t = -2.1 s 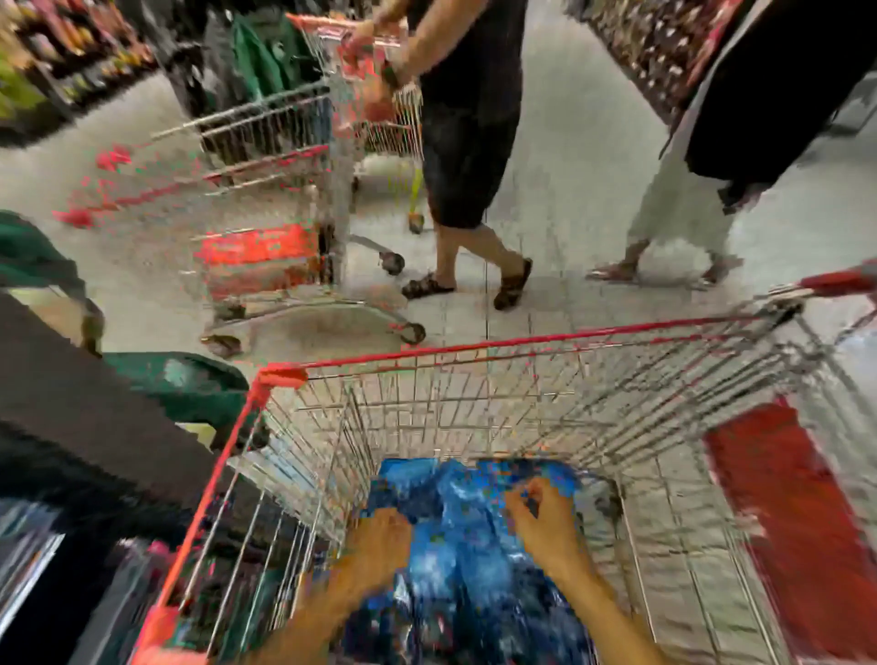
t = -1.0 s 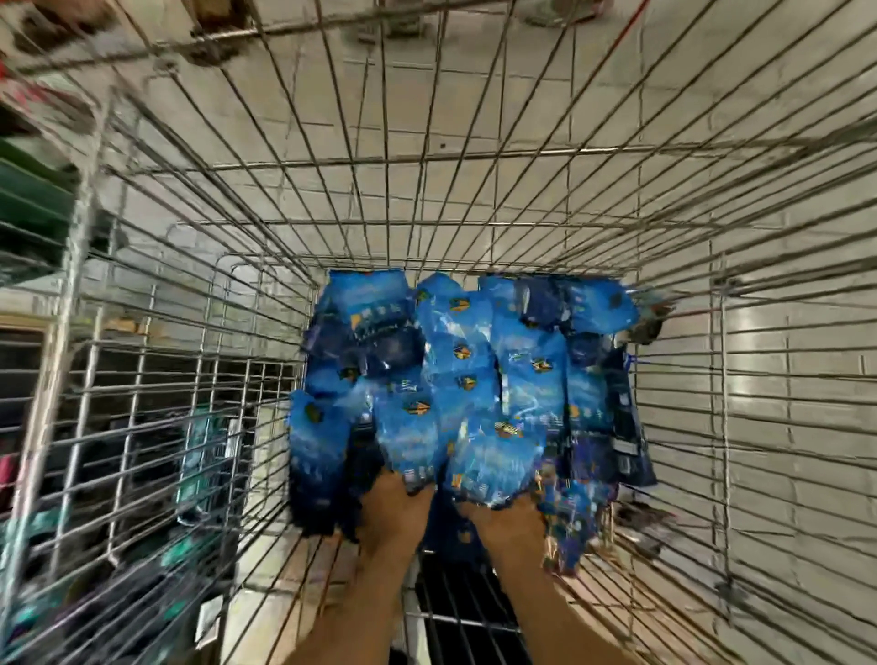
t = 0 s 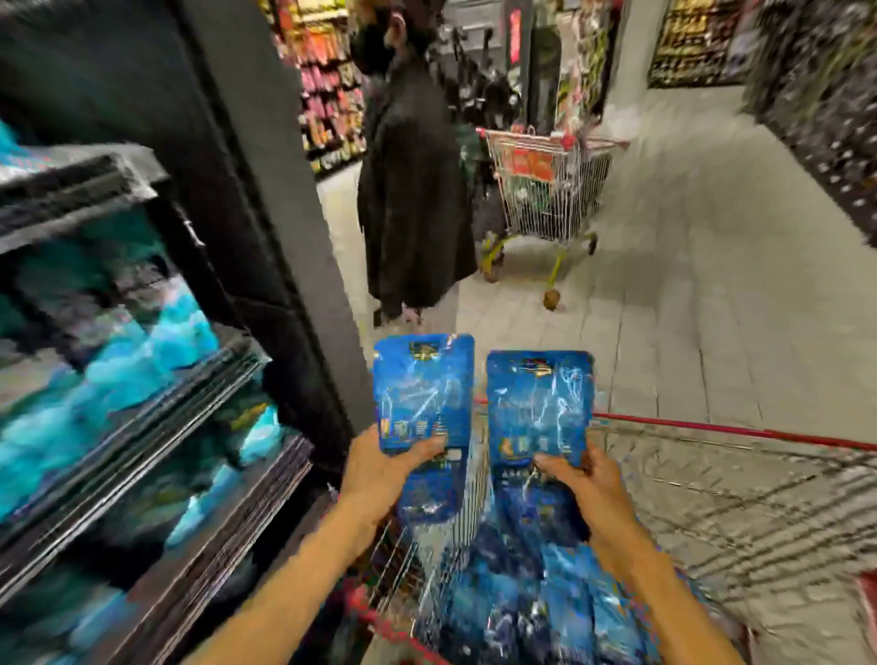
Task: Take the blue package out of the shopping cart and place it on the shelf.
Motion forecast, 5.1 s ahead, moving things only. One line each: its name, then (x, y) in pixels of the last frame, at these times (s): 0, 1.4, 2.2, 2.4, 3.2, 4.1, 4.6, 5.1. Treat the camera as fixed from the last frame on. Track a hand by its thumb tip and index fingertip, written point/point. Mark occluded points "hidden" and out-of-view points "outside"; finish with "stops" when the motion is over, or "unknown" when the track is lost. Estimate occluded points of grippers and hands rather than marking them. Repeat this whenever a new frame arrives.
blue salt pouch: hidden hidden hidden hidden hidden (470, 601) (479, 600) (514, 540)
blue salt pouch: (574, 579) (574, 579) (574, 579) (574, 579) (574, 579) (574, 579) (571, 615) (587, 547)

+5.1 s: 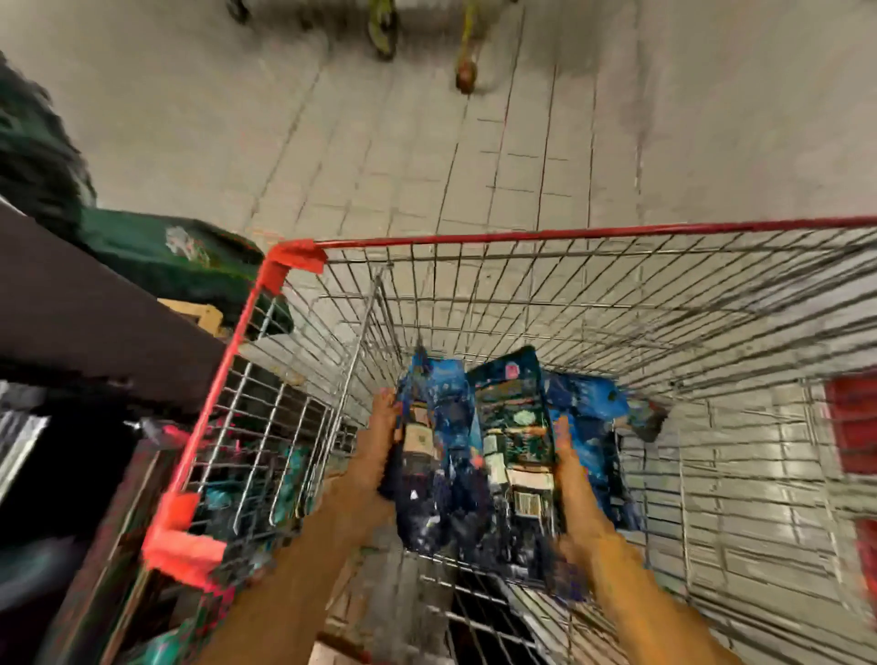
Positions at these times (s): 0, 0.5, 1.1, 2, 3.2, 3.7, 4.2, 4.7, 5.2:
blue salt pouch: hidden hidden hidden hidden hidden hidden (424, 449) (423, 455) (427, 469)
blue salt pouch: (494, 434) (494, 434) (494, 434) (494, 434) (494, 434) (494, 434) (494, 434) (491, 444) (494, 460)

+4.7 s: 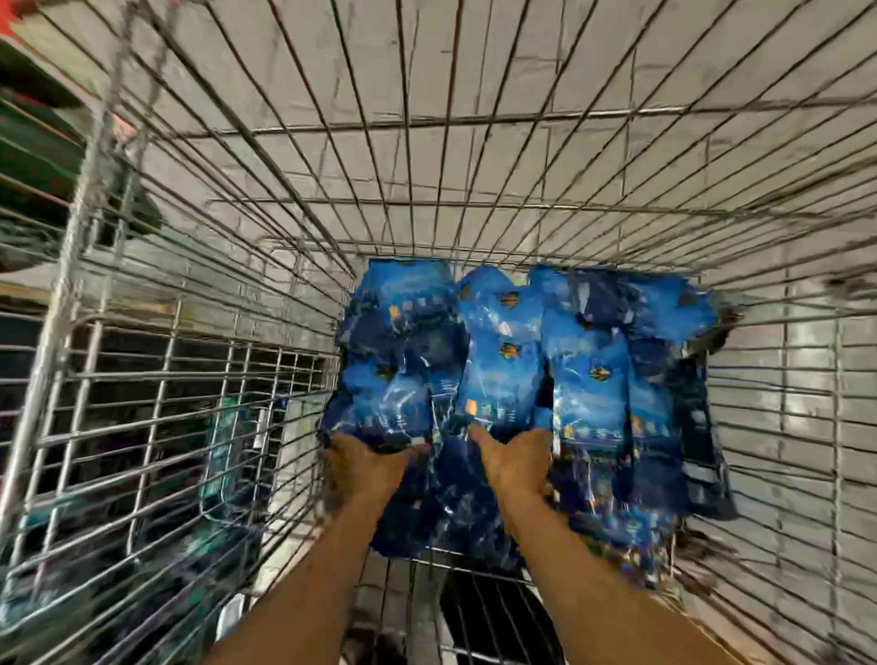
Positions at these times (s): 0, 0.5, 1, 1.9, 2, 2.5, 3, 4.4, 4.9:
blue salt pouch: (391, 418) (395, 445) hidden hidden hidden hidden hidden hidden hidden
blue salt pouch: (499, 398) (506, 436) outside hidden hidden hidden hidden hidden hidden
left hand: (425, 443)/(362, 438) (425, 471)/(408, 453) unknown
right hand: (466, 422)/(532, 431) (482, 467)/(517, 434) outside/(825, 416) unknown

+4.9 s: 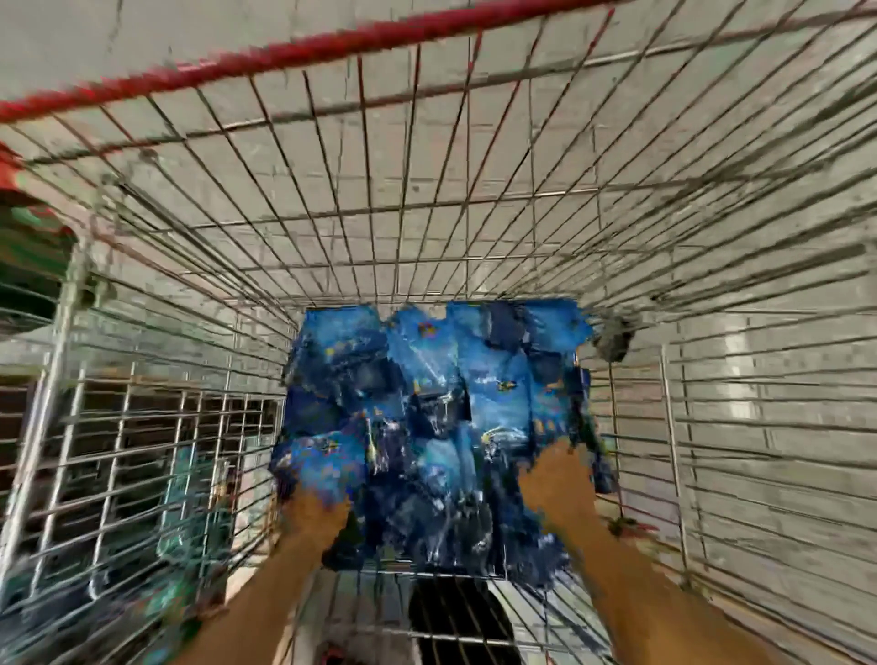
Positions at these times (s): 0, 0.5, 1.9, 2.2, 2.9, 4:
right hand: (520, 461)/(558, 452) (586, 455)/(605, 448) unknown

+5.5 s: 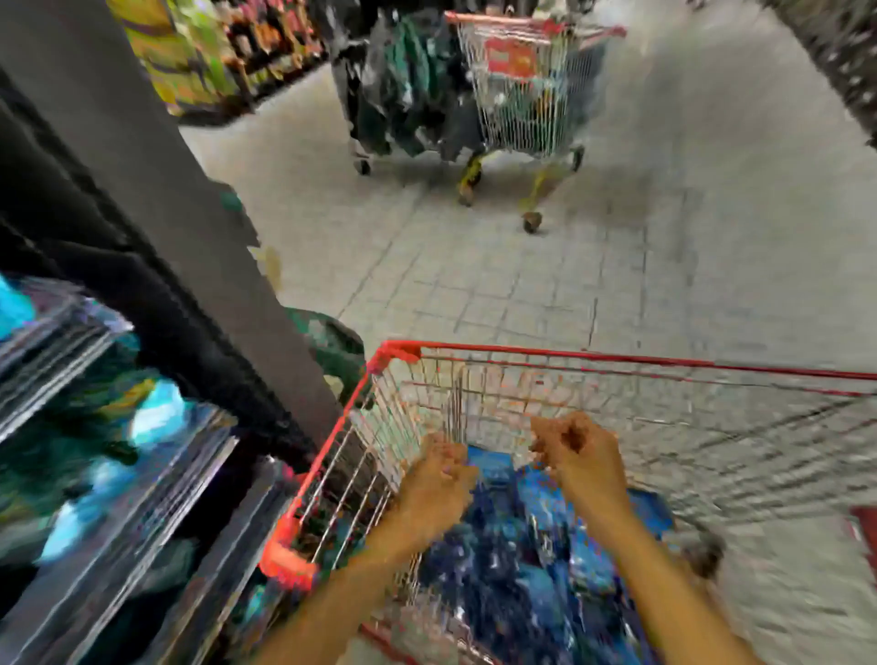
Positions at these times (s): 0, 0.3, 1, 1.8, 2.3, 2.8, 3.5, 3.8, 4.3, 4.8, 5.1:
blue salt pouch: hidden (518, 506) (498, 536) (522, 514) (389, 443) hidden hidden hidden hidden hidden hidden
blue salt pouch: hidden (598, 542) (594, 561) (584, 526) (432, 564) hidden hidden hidden hidden hidden hidden
left hand: (466, 467)/(467, 464) (516, 527)/(516, 530) (523, 539)/(482, 550) (541, 549)/(505, 523) (370, 437)/(367, 406) unknown
right hand: (536, 424)/(544, 445) (611, 562)/(615, 576) (569, 590)/(607, 579) (564, 530)/(574, 519) unknown

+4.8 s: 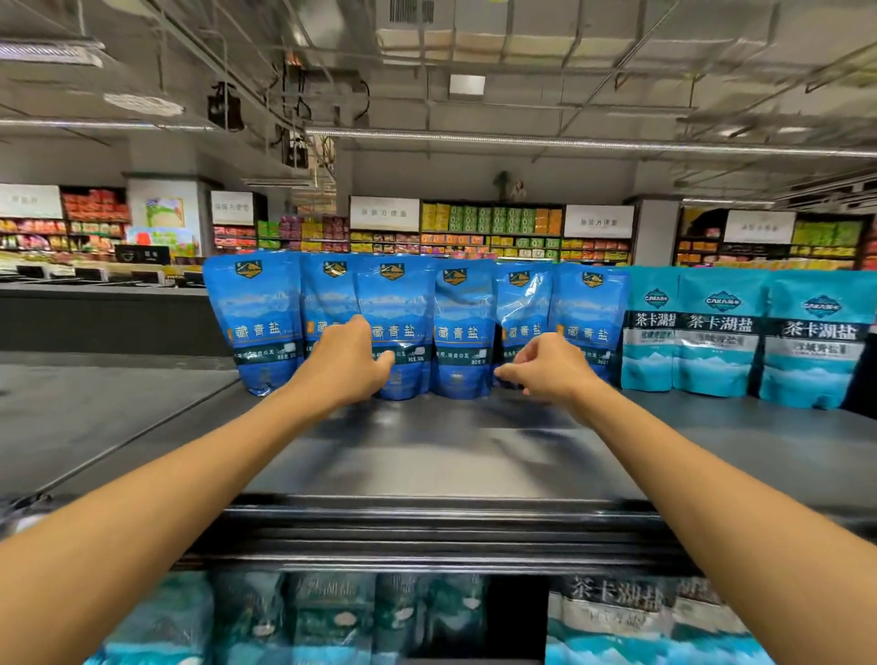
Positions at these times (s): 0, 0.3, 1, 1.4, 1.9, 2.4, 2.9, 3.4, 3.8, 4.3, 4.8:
blue salt pouch: hidden hidden hidden outside outside outside outside hidden outside outside (649, 443)
left hand: (391, 349)/(366, 349) (533, 377)/(529, 380) unknown
right hand: (492, 368)/(520, 378) (668, 447)/(682, 459) unknown

